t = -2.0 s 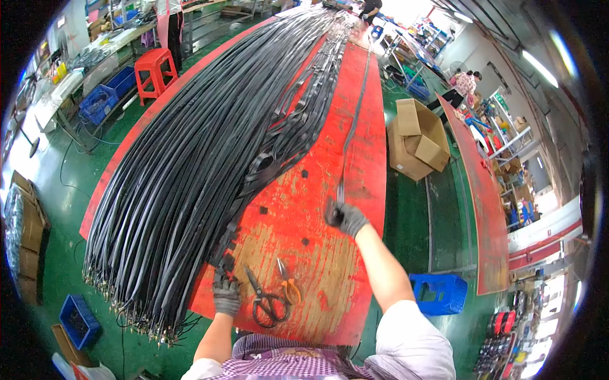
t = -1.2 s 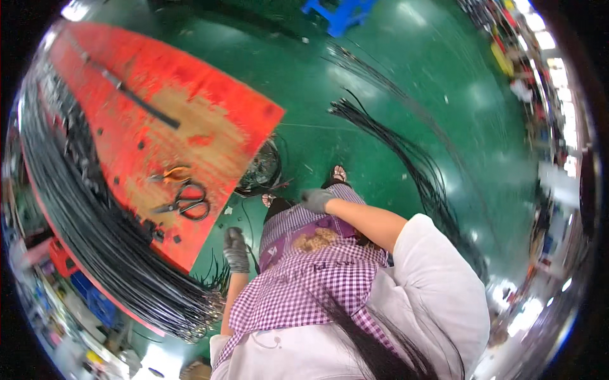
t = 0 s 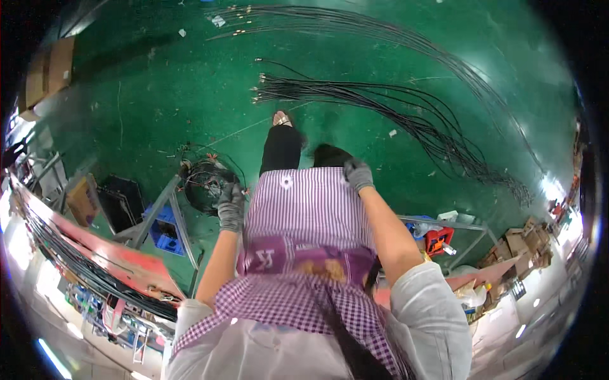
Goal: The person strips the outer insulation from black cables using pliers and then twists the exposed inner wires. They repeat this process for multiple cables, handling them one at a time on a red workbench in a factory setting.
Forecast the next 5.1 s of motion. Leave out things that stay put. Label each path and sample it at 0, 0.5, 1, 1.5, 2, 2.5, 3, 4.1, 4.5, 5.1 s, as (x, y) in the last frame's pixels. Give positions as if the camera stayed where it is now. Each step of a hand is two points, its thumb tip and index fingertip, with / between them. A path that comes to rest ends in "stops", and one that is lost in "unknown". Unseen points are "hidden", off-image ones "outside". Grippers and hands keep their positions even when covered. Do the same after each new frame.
black cable with ring terminal: hidden (332, 82) (318, 97) (287, 102) (252, 111) (203, 180) outside outside outside outside
thin gray cable with brass fitting: hidden hidden hidden (295, 26) (268, 57) (277, 158) outside outside outside outside
left hand: (236, 193)/(239, 190) (269, 110)/(273, 111) (258, 110)/(255, 109) (231, 124)/(234, 122) (235, 119)/(240, 117) (156, 188)/(156, 184) outside outside outside outside
right hand: (345, 169)/(348, 167) (312, 80)/(310, 76) (294, 100)/(290, 96) (286, 29)/(286, 26) (278, 60)/(279, 58) (308, 174)/(299, 167) outside outside outside outside

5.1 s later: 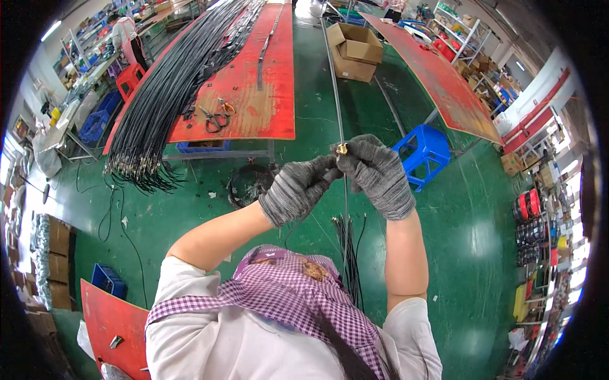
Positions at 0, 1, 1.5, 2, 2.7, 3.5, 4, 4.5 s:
black cable with ring terminal: (288, 233) (316, 223) (329, 213) (372, 152) (264, 179) (200, 167) (212, 168) (253, 169)
thin gray cable with brass fitting: (343, 152) (360, 137) (375, 136) (384, 123) (277, 119) (199, 150) (204, 147) (245, 137)
black scissors: (214, 120) (214, 120) (214, 120) (214, 120) (214, 120) (210, 120) (197, 120) (197, 120)
orange-handled pliers: (226, 105) (226, 105) (226, 105) (226, 105) (226, 105) (220, 104) (206, 107) (206, 107)
left hand: (330, 176)/(336, 166) (344, 166)/(348, 154) (372, 162)/(372, 160) (371, 143)/(376, 145) (273, 133)/(276, 128) (199, 153)/(202, 154) (204, 148)/(208, 150) (246, 140)/(250, 143)
right hand: (343, 163)/(340, 153) (356, 147)/(352, 138) (371, 146)/(366, 138) (381, 132)/(371, 128) (272, 120)/(269, 122) (217, 122)/(228, 109) (208, 132)/(216, 125) (253, 165)/(252, 167)

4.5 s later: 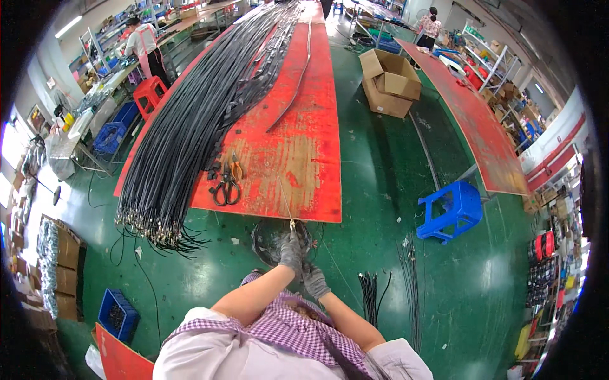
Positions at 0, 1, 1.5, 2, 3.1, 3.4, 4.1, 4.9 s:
black cable with ring terminal: (301, 268) (301, 285) (297, 285) (298, 284) (249, 243) (247, 229) (257, 237) (260, 238)
thin gray cable with brass fitting: (292, 227) (287, 233) (283, 232) (285, 229) (250, 212) (255, 203) (258, 209) (254, 204)
pull wire with green loop: hidden hidden hidden hidden (307, 200) (306, 203) (308, 194) (293, 209)
left hand: (293, 231)/(298, 235) (287, 235)/(293, 242) (284, 237)/(289, 242) (287, 232)/(292, 239) (250, 216)/(253, 220) (252, 207)/(255, 210) (258, 213)/(261, 216) (254, 209)/(258, 213)
right hand: (301, 265)/(298, 261) outside/(349, 377) (318, 367)/(317, 352) (301, 356)/(303, 337) (304, 179)/(313, 182) (308, 184)/(312, 187) (305, 202)/(304, 205) (288, 245)/(291, 242)

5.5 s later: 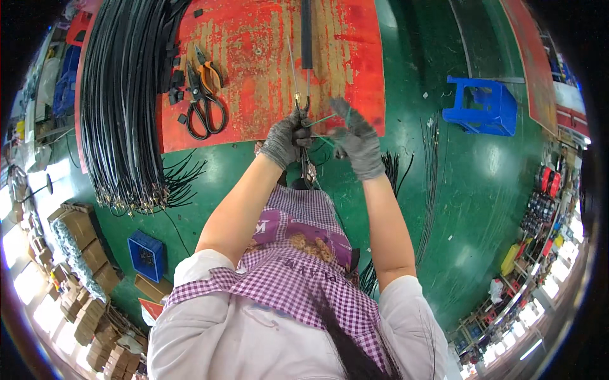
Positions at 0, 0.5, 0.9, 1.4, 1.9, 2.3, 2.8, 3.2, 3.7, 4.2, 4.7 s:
long flat black sleeve: (306, 34) (306, 34) (306, 34) (306, 34) (306, 34) (306, 34) (306, 34) (306, 34) (306, 34) (325, 12) (315, 20)
black cable with ring terminal: (304, 166) (294, 167) (302, 154) (253, 197) (254, 191) (285, 160) (333, 176) (340, 199) (326, 201) (318, 221) (323, 185)
thin gray cable with brass fitting: (297, 103) (301, 105) (314, 97) (262, 158) (269, 159) (304, 138) (349, 173) (356, 190) (346, 191) (345, 197) (328, 139)
pull wire with green loop: (316, 122) (310, 129) (314, 108) (312, 97) (281, 116) (294, 131) (316, 140) (336, 154) (333, 147) (333, 139) (315, 127)
left hand: (298, 111)/(303, 114) (293, 119)/(298, 123) (311, 105)/(317, 112) (255, 166)/(259, 174) (261, 167)/(267, 170) (289, 147)/(297, 145) (331, 178)/(342, 165) (335, 203)/(341, 197) (307, 204)/(309, 195) (319, 29)/(329, 36) (323, 28)/(321, 40)
right hand: (330, 136)/(331, 115) (310, 137)/(321, 127) (324, 112)/(318, 112) (305, 94)/(306, 86) (279, 138)/(277, 126) (296, 142)/(298, 133) (341, 191)/(338, 169) (345, 201)/(345, 177) (344, 204)/(336, 192) (349, 205)/(337, 215) (330, 146)/(319, 157)

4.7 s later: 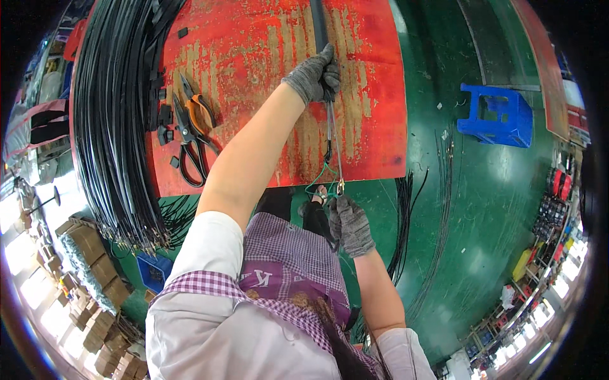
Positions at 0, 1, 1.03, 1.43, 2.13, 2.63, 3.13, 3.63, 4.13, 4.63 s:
long flat black sleeve: (321, 36) (321, 27) (321, 27) (314, 23) (309, 9) (300, 15) (296, 10) (284, 4) (287, 1) (295, 30)
black cable with ring terminal: (335, 242) (331, 197) (331, 197) (328, 186) (317, 157) (314, 116) (310, 108) (308, 131) (323, 184) (310, 195)
thin gray cable with brass fitting: (341, 187) (333, 139) (333, 137) (327, 115) (323, 167) (316, 114) (311, 106) (304, 128) (316, 176) (325, 221)
orange-handled pliers: (196, 105) (196, 105) (196, 105) (196, 105) (196, 105) (196, 105) (196, 105) (196, 105) (196, 105) (239, 126)
pull wire with green loop: (325, 173) (325, 148) (325, 148) (320, 123) hidden hidden hidden hidden hidden hidden
left hand: (331, 46)/(330, 61) (335, 47)/(331, 64) (334, 46)/(331, 63) (329, 45)/(328, 63) (323, 23)/(324, 38) (313, 36)/(316, 53) (302, 36)/(316, 47) (290, 44)/(304, 55) (313, 98)/(323, 97) (317, 109)/(325, 103)
right hand: (343, 197)/(330, 208) (334, 148)/(323, 160) (334, 146)/(323, 158) (329, 120)/(317, 134) (320, 79)/(311, 89) (317, 118)/(310, 133) (307, 122)/(303, 127) (310, 165)/(309, 164) (225, 125)/(238, 109) (249, 144)/(259, 129)

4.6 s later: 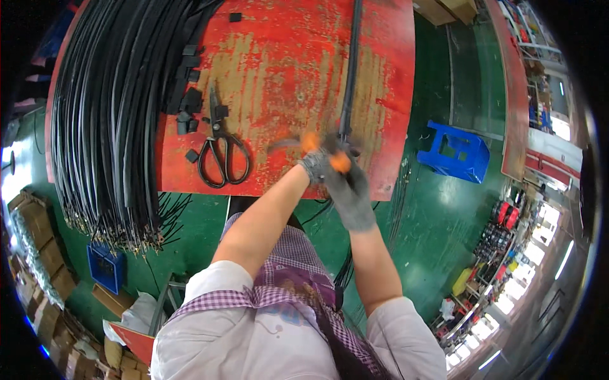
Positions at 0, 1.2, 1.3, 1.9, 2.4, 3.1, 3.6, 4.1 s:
long flat black sleeve: (353, 66) (363, 79) (366, 79) (355, 73) (352, 91) (356, 120) (356, 135) (352, 149)
black cable with ring terminal: (322, 209) (327, 210) (328, 210) (324, 210) (329, 185) (315, 208) (306, 206) (308, 208)
thin gray cable with brass fitting: (333, 233) (333, 226) (334, 227) (330, 217) (331, 190) (317, 209) (310, 207) (311, 208)
orange-handled pliers: (322, 150) (349, 165) (350, 166) (354, 164) (349, 172) (338, 191) (339, 193) (338, 198)
left hand: (345, 139)/(349, 133) (352, 151)/(357, 130) (354, 150)/(358, 129) (348, 154)/(346, 139) (330, 215)/(323, 204) (303, 234)/(295, 225) (293, 236)/(286, 229) (296, 240)/(290, 236)
right hand: (325, 168)/(325, 154) (354, 170)/(339, 166) (352, 170)/(340, 165) (355, 165)/(349, 163) (347, 182)/(344, 178) (329, 193)/(327, 197) (329, 196)/(329, 197) (329, 200)/(329, 201)

